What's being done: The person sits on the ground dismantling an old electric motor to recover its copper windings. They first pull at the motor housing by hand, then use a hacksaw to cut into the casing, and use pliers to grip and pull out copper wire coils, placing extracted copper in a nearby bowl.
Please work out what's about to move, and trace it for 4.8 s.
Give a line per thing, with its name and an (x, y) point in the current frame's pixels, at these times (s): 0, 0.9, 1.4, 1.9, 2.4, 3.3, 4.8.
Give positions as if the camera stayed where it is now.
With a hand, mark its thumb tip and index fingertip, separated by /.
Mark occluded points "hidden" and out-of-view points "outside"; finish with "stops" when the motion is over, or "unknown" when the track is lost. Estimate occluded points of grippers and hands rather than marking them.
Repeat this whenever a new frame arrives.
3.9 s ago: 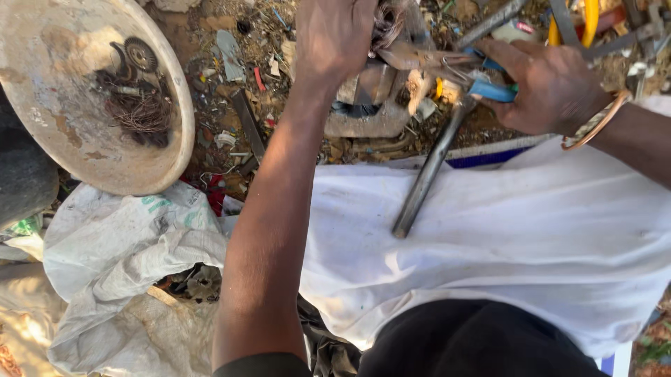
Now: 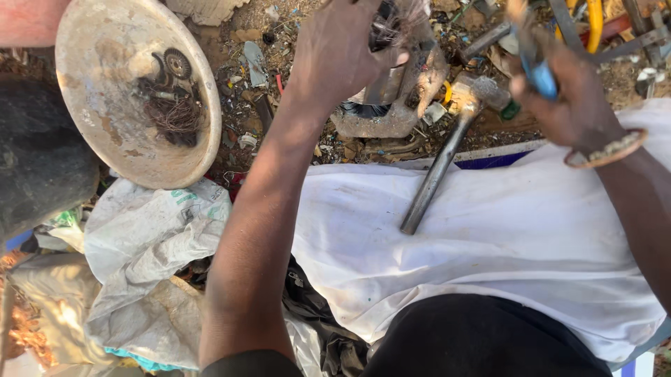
blue-handled metal snips: (529, 52) (524, 21) (525, 18) (517, 25) (467, 80) (448, 81) (558, 13)
electric motor stator: (375, 80) (370, 86) (368, 89) (368, 93) (361, 82) (358, 82) (366, 83)
bundle of copper wire: (396, 23) (406, 16) (411, 12) (407, 15) (404, 18) (398, 17) hidden
right hand: (508, 77)/(515, 59) (496, 48)/outside (498, 44)/(509, 14) (493, 55)/(507, 9) (498, 109)/(513, 47) (488, 123)/(493, 89) (536, 36)/(531, 40)

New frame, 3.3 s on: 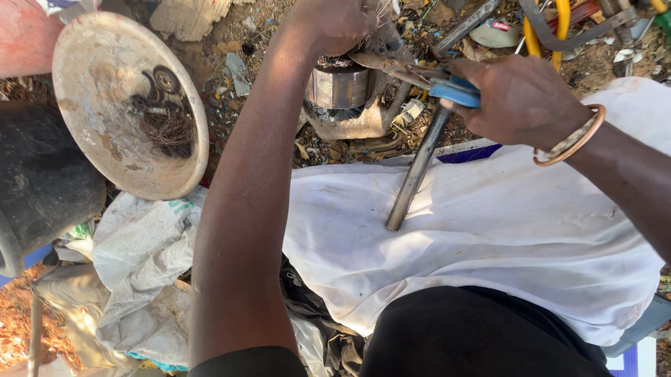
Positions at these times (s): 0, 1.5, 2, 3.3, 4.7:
blue-handled metal snips: (421, 76) (521, 1) outside (465, 40) (413, 29)
bundle of copper wire: (371, 17) hidden hidden (323, 25) (297, 26)
left hand: (363, 17)/(361, 14) (356, 32)/outside (361, 14)/(348, 14) (346, 38)/outside (329, 16)/outside
right hand: (463, 115)/(467, 81) (500, 26)/(499, 30) (500, 23)/(499, 20) (467, 80)/(494, 22) (433, 49)/outside

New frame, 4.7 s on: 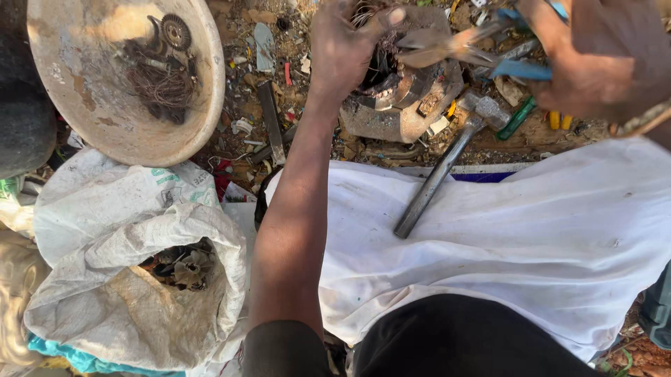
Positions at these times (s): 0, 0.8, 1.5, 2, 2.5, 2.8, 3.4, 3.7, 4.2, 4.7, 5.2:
blue-handled metal snips: (470, 49) (457, 45) (559, 47) (551, 41) (570, 35) (566, 34) (553, 42) (569, 45) (557, 51) (554, 48) (545, 47)
electric motor stator: (392, 78) (389, 75) (380, 69) stops
bundle of copper wire: (367, 15) (365, 4) (97, 27) (159, 59) (168, 84) stops
left hand: (399, 15)/outside (397, 13)/outside (131, 13)/(102, 3) (181, 39)/(174, 32) (389, 29)/(389, 17) outside (234, 4)/outside (383, 2)/outside outside/(389, 1) outside outside
right hand: (484, 72)/(500, 17) (537, 71)/(509, 8) (529, 89)/(549, 79) (523, 87)/(553, 61) (538, 70)/(555, 55) (535, 73)/(554, 64) (531, 86)/(547, 74) (535, 85)/(576, 61) (527, 89)/(574, 62) (526, 86)/(548, 71) (522, 91)/(545, 76)

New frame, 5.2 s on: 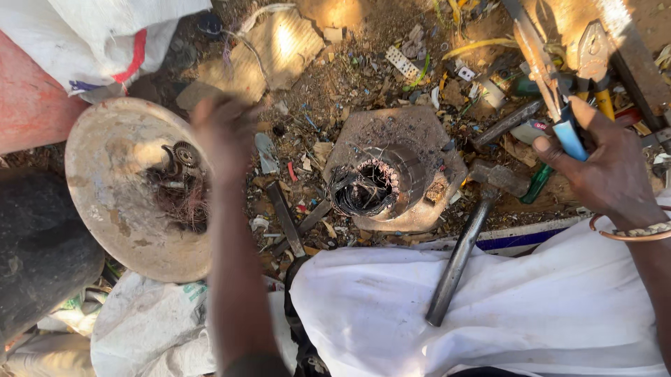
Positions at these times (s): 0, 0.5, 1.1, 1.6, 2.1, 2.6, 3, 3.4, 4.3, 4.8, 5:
blue-handled metal snips: (553, 99) (548, 107) (550, 105) (547, 103) (559, 107) (550, 106) (539, 103) (567, 96) (481, 223) (487, 219) (485, 218)
left hand: (250, 109)/(251, 104) (364, 79)/(360, 56) (351, 71)/(349, 69) (140, 207)/(132, 200) (366, 68)/(364, 53) (335, 64)/(332, 58) (160, 163)/(151, 149) (305, 206)/(303, 173) (512, 251)/(511, 210) (517, 247)/(506, 206) (514, 249)/(504, 204)
right hand: (538, 148)/(560, 125) (532, 153)/(558, 137) (533, 149)/(560, 111) (526, 149)/(564, 101) (534, 149)/(557, 120) (529, 149)/(557, 109) (526, 149)/(549, 113) (540, 148)/(559, 124) (444, 79)/(439, 72) (476, 61)/(472, 56) (489, 57)/(481, 45)

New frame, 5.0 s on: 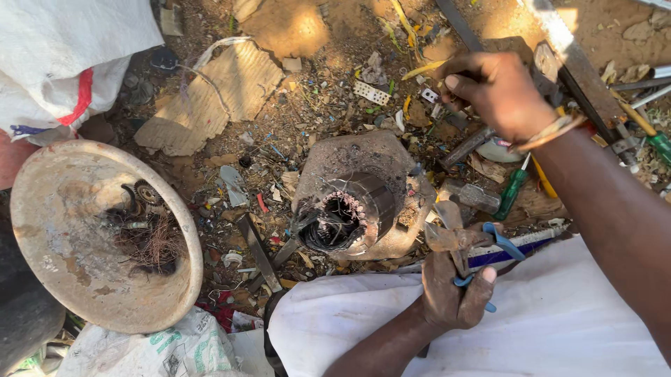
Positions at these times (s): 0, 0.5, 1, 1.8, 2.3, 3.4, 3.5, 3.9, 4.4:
blue-handled metal snips: (457, 241) (493, 258) (500, 261) (504, 226) (513, 265) (540, 322) (536, 319) stops
left hand: (489, 272)/(475, 225) (507, 288)/(496, 255) (509, 290)/(495, 264) (486, 252)/(490, 234) (524, 229)/(524, 208) (493, 316)/(521, 308) (490, 315)/(520, 306) (485, 314)/(512, 302) (485, 315)/(512, 303)
right hand: (447, 79)/(439, 68) (414, 74)/(421, 92) (394, 89)/(387, 93) (568, 37)/(539, 99) (166, 224)/(187, 230) (441, 138)/(419, 127) (446, 139)/(422, 126) (455, 121)/(441, 113) (488, 66)/(487, 63)

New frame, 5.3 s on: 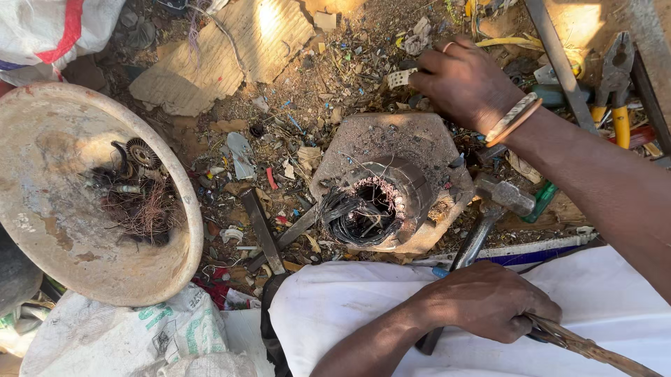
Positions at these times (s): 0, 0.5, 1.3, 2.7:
white perforated terminal block: (403, 78) (411, 58) (418, 65) (515, 25)
right hand: (427, 86)/(412, 79) (437, 67)/(433, 53) (453, 70)/(439, 61) (536, 32)/(537, 28)

